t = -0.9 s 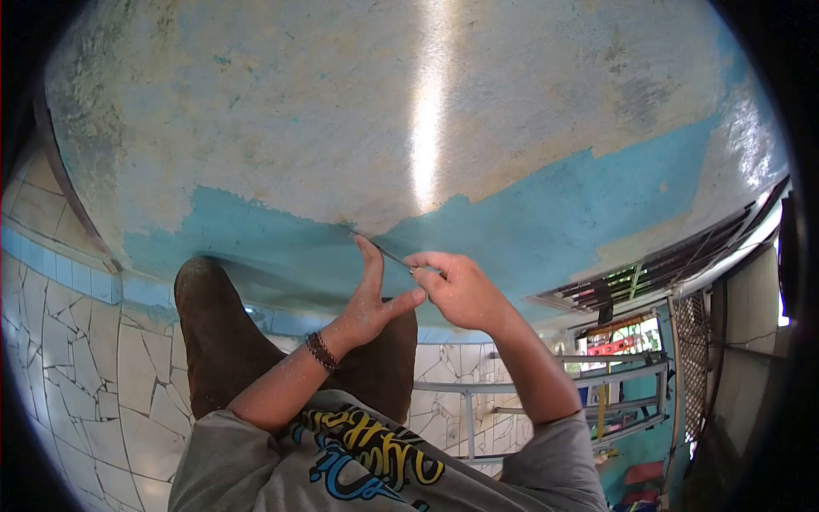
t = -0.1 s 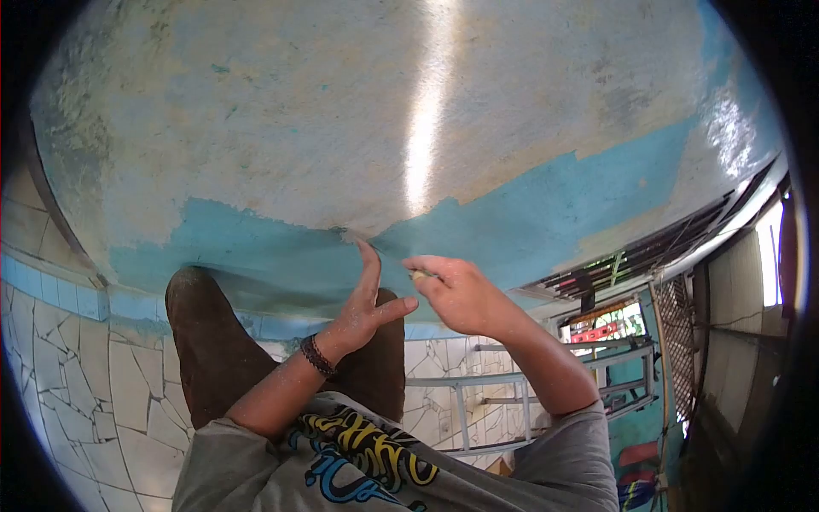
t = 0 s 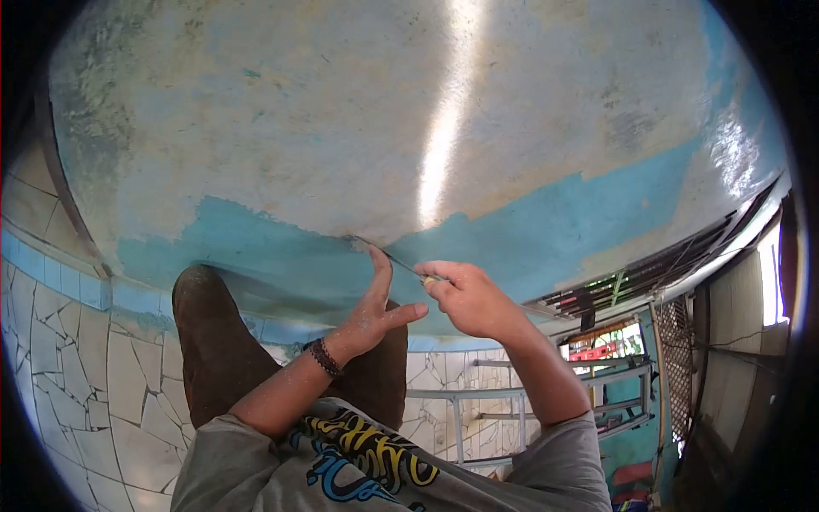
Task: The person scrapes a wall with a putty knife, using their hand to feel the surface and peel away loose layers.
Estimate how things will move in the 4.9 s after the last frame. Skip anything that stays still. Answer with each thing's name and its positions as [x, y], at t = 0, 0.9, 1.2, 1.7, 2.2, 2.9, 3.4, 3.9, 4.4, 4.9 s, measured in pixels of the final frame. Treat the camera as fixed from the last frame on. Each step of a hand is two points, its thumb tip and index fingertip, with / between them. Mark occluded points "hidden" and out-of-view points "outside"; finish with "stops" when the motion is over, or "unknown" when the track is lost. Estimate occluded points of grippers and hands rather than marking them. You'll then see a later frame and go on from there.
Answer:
right hand: [430, 283]/[421, 271] [410, 283]/[403, 271] [421, 284]/[413, 271] [420, 283]/[414, 273] [425, 290]/[416, 275] [429, 289]/[417, 280] [423, 290]/[411, 284] [416, 289]/[409, 275] [425, 291]/[416, 278] [435, 288]/[420, 281]

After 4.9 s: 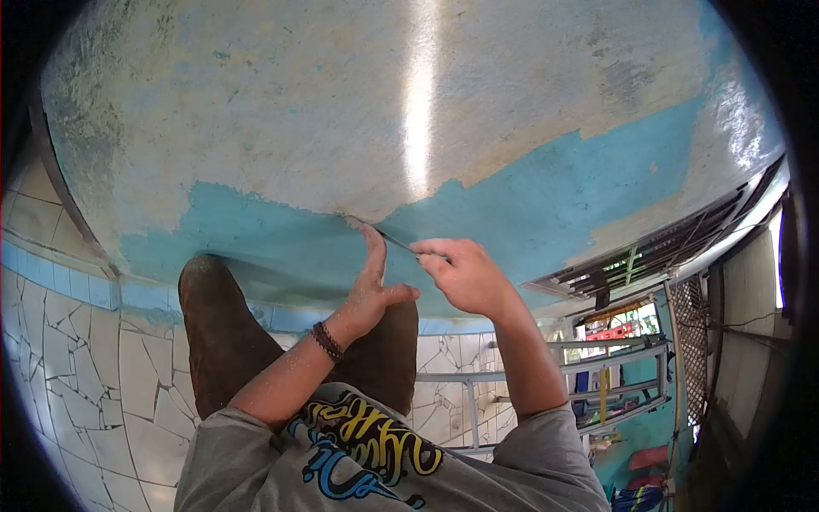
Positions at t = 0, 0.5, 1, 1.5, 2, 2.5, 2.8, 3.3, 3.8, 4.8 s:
metal putty knife with pale handle: [394, 242] [395, 238] [389, 240] [388, 236] [383, 236] [379, 238] [380, 241] [377, 238] [373, 244] [383, 252]
right hand: [429, 259]/[415, 253] [424, 253]/[417, 242] [415, 251]/[408, 241] [412, 244]/[406, 234] [407, 244]/[402, 235] [400, 248]/[398, 240] [404, 252]/[401, 244] [405, 251]/[403, 240] [388, 249]/[385, 242] [416, 276]/[408, 267]

